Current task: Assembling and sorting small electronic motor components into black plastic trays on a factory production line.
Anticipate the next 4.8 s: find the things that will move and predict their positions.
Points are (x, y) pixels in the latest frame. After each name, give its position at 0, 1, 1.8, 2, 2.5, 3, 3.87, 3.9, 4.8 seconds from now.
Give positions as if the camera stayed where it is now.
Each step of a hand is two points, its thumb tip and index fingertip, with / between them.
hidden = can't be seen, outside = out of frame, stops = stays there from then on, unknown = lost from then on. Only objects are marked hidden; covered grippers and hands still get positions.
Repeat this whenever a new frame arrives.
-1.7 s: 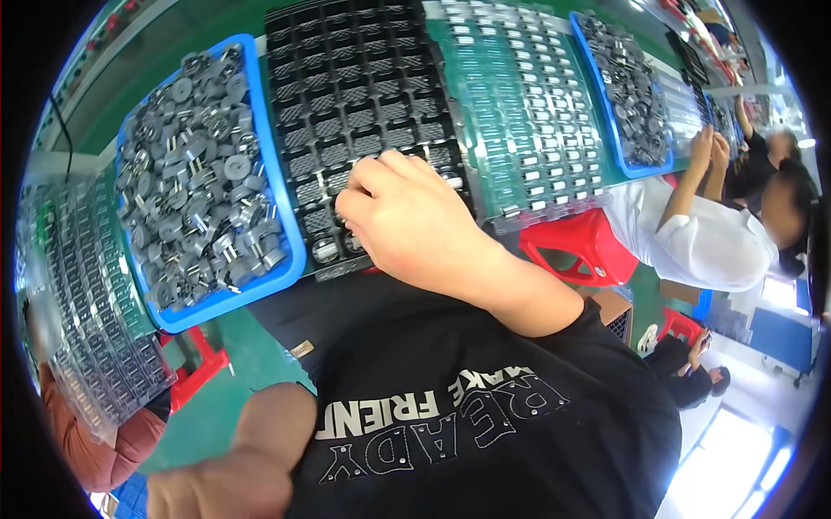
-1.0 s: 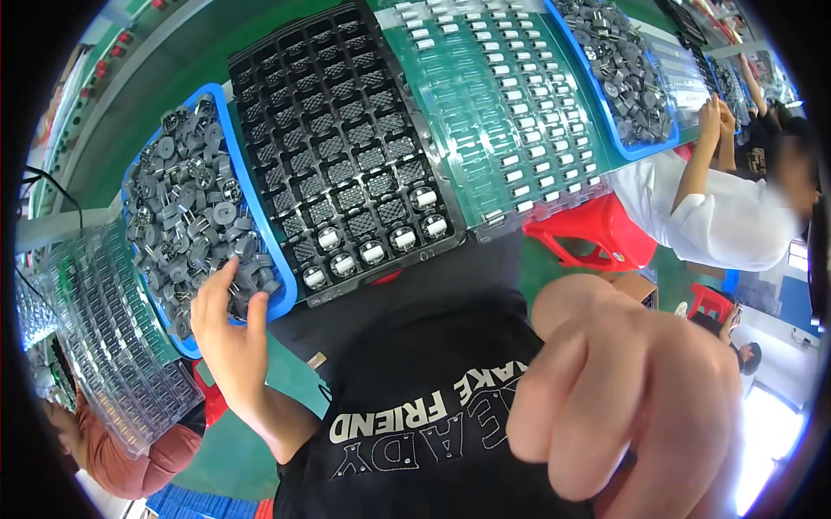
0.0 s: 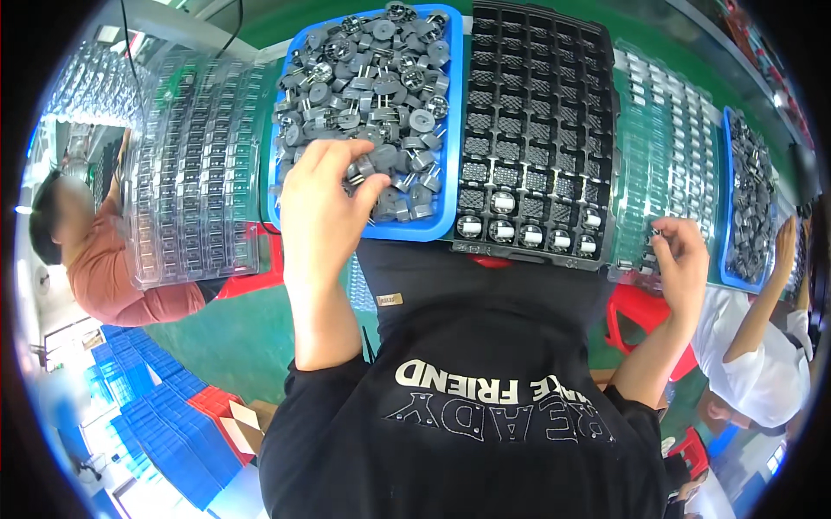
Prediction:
gray round motor cap: (360, 169) (491, 157) (523, 212) (520, 213) (527, 212) (529, 210) stops
small silver cylinder: (653, 234) hidden (535, 228) (533, 231) (536, 213) (535, 210) stops
gray round motor cap: hidden hidden hidden hidden hidden (366, 136) (454, 173) (457, 174) (516, 219)
small silver cylinder: hidden hidden hidden hidden hidden hidden (653, 248) (654, 247) (534, 229)
left hand: (376, 178)/(365, 147) (473, 139)/(500, 126) (514, 230)/(516, 157) (515, 234)/(515, 160) (526, 234)/(515, 180) (370, 147)/(360, 119) (415, 164)/(443, 137) (419, 166)/(445, 141) (516, 238)/(524, 188)
right hand: (663, 238)/(661, 227) (523, 231)/(514, 212) (516, 253)/(543, 210) (515, 255)/(540, 211) (532, 231)/(547, 223) (554, 218)/(554, 215) (658, 255)/(658, 243) (658, 254)/(659, 241) (527, 241)/(542, 211)

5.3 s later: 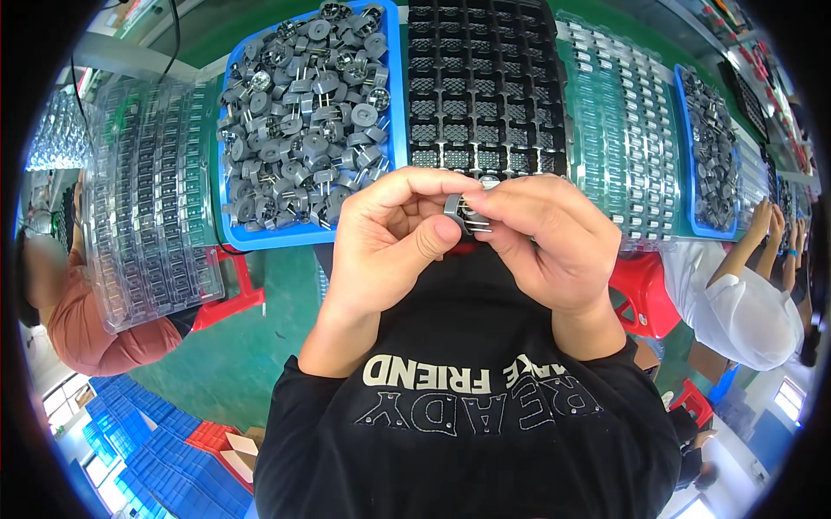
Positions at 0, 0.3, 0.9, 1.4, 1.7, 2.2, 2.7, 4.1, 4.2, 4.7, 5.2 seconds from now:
gray round motor cap: (458, 211) (463, 222) (459, 183) (455, 158) stops
small silver cylinder: (478, 218) (473, 222) (463, 181) (455, 155) stops
gray round motor cap: hidden hidden hidden (265, 155) (302, 157) (390, 146) (460, 181) (453, 205) (452, 205) (438, 195) (425, 185)
small silver cylinder: hidden hidden hidden hidden hidden (628, 198) (483, 193) (465, 204) (461, 200) (442, 191) (425, 183)
left hand: (460, 228)/(465, 177) (471, 243)/(462, 196) (327, 161)/(311, 132) (283, 156)/(265, 124) (315, 164)/(292, 128) (368, 161)/(383, 106) (447, 196)/(472, 139) (460, 226)/(454, 176) (449, 224)/(438, 172) unknown
right hand: (482, 220)/(483, 198) (481, 232)/(492, 218) (474, 167)/(470, 159) (611, 211)/(632, 202) (611, 224)/(622, 216) (626, 204)/(624, 193) (479, 208)/(496, 168) (472, 213)/(486, 195) (478, 207)/(488, 199) (438, 198)/(435, 187) (637, 161)/(653, 160)

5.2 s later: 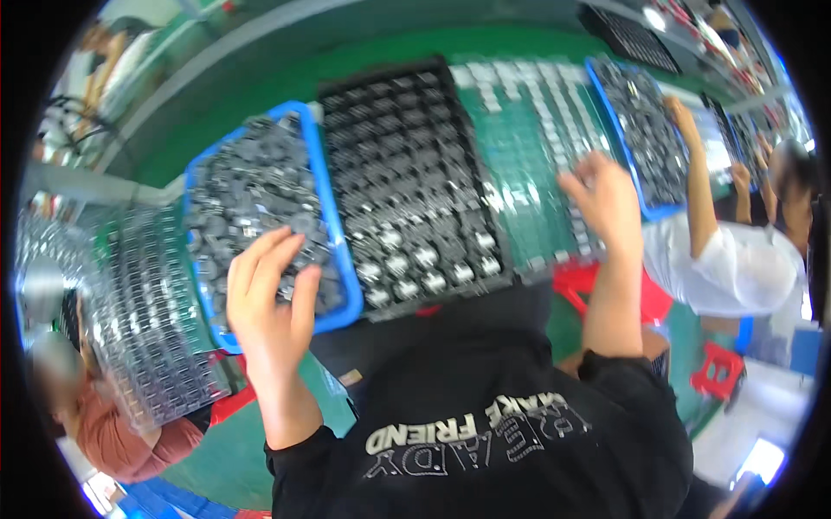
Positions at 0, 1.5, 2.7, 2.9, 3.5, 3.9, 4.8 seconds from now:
gray round motor cap: hidden (237, 250) (363, 288) (362, 291) (367, 298) (430, 236) (415, 237)
small silver cylinder: hidden (579, 190) (387, 290) (378, 299) (381, 303) (438, 231) (415, 235)
left hand: (319, 277)/(304, 251) (256, 244)/(243, 229) (336, 286)/(379, 252) (337, 295)/(383, 259) (366, 294)/(378, 265) (325, 270)/(304, 245) (236, 274)/(225, 259)
right hand: (564, 179)/(581, 170) (588, 180)/(589, 174) (394, 295)/(397, 261) (375, 321)/(379, 282) (381, 316)/(386, 283) (445, 245)/(448, 239) (565, 198)/(577, 194)

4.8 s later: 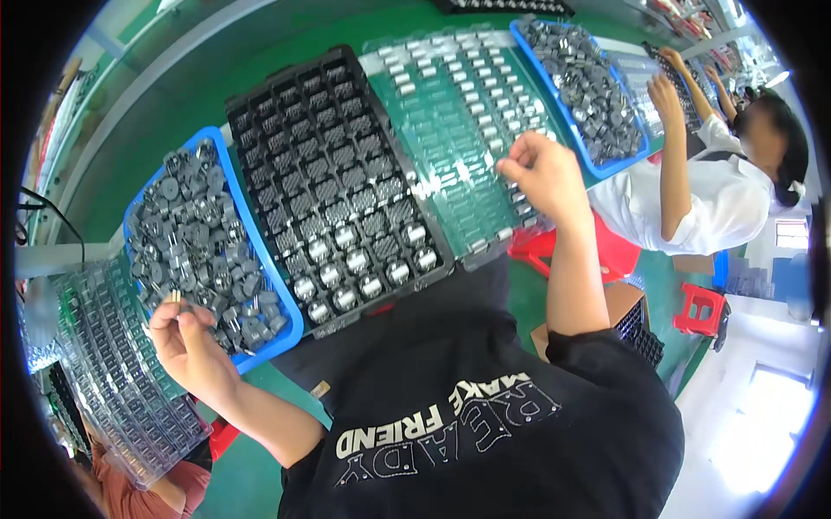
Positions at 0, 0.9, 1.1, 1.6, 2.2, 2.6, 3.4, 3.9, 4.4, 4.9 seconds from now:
gray round motor cap: (178, 309) (286, 279) (294, 284) (298, 294) (335, 292) (378, 241) (382, 251) stops
small silver cylinder: hidden (402, 210) (334, 269) (313, 295) (336, 282) (352, 271) (382, 249) stops
gray round motor cap: hidden hidden hidden hidden hidden (252, 288) (229, 302) (238, 298) (284, 311) (277, 320)
left hand: (181, 314)/(168, 301) (267, 290)/(281, 251) (286, 307)/(276, 264) (308, 323)/(278, 269) (348, 304)/(324, 283) (256, 291)/(243, 277) (220, 315)/(211, 284) (241, 318)/(227, 266) (291, 320)/(289, 270) (290, 333)/(283, 279)
right hand: (504, 168)/(517, 160) (421, 213)/(403, 193) (350, 277)/(331, 249) (325, 303)/(313, 275) (353, 283)/(354, 268) (403, 235)/(402, 229) (513, 182)/(521, 171) (522, 169)/(516, 160) (319, 314)/(306, 283) (308, 334)/(295, 300)

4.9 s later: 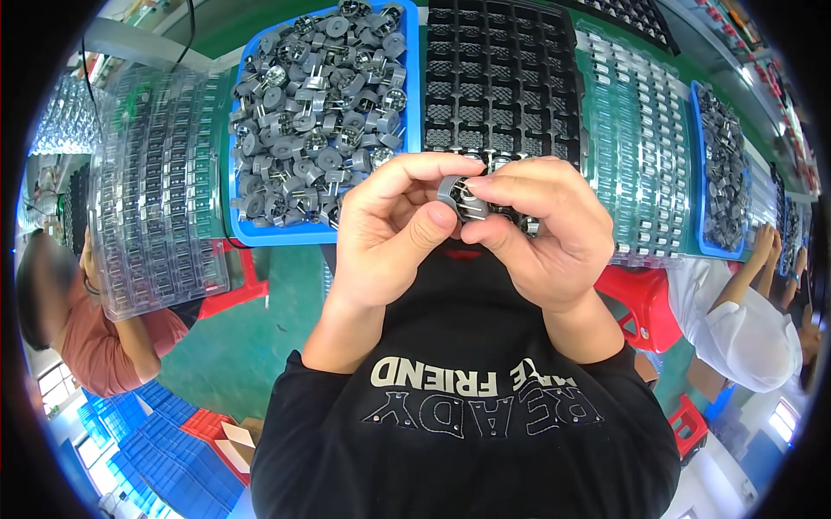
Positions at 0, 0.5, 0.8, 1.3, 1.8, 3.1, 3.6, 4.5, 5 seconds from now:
gray round motor cap: (456, 195) (483, 211) (580, 167) (535, 172) stops
small silver cylinder: (474, 206) (494, 209) (588, 167) (535, 170) stops
gray round motor cap: hidden hidden hidden (281, 140) (276, 125) (510, 197) (499, 214) (547, 185) (562, 176)
small silver cylinder: hidden hidden hidden hidden hidden (552, 210) (517, 227) (551, 186) (562, 173)
left hand: (450, 217)/(463, 162) (482, 228)/(483, 186) (297, 159)/(293, 125) (272, 150)/(270, 127) (293, 132)/(273, 106) (500, 219)/(503, 157) (494, 237)/(497, 175) (338, 159)/(331, 137) (310, 150)/(308, 133)
right hand: (458, 231)/(479, 188) (502, 215)/(517, 205) (588, 179)/(596, 173) (596, 188)/(607, 167) (648, 226)/(651, 222) (545, 219)/(559, 190) (504, 240)/(523, 203) (561, 185)/(561, 174) (641, 167)/(645, 165)

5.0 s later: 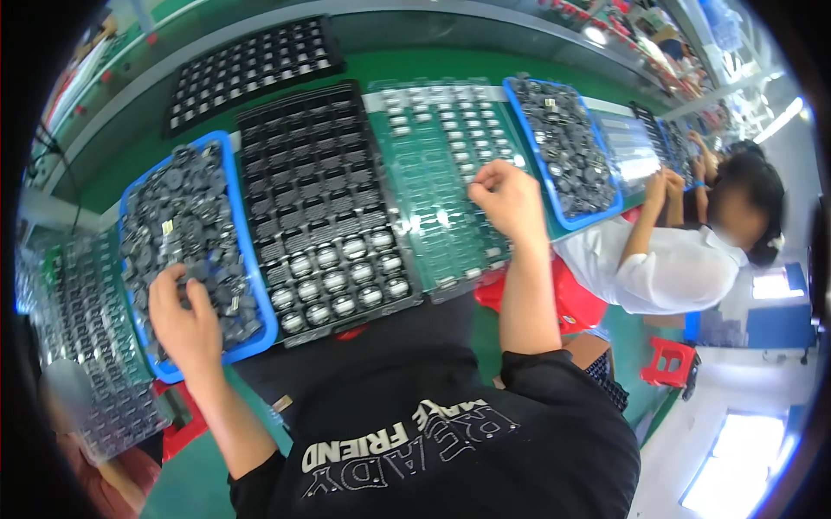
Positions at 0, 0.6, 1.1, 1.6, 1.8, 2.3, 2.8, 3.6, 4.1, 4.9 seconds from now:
gray round motor cap: hidden (166, 267) (266, 292) (268, 306) (272, 306) (311, 258) (305, 265) (296, 280) (297, 274) (300, 265)
small silver cylinder: hidden hidden (309, 293) (281, 308) (284, 308) hidden hidden (295, 282) (297, 274) (299, 263)
left hand: (188, 287)/(182, 273) (169, 271)/(159, 248) (236, 307)/(255, 269) (247, 323)/(256, 277) (255, 323)/(257, 281) (258, 307)/(227, 277) (299, 304)/(285, 273) (290, 296)/(271, 273) (205, 277)/(182, 264) (209, 290)/(187, 262)
right hand: (477, 187)/(481, 182) (494, 181)/(492, 170) (299, 315)/(295, 277) (270, 332)/(263, 296) (274, 329)/(268, 292) (317, 261)/(318, 261) (334, 290)/(310, 264) (295, 298)/(295, 289) (301, 269)/(296, 263) (530, 194)/(536, 190)

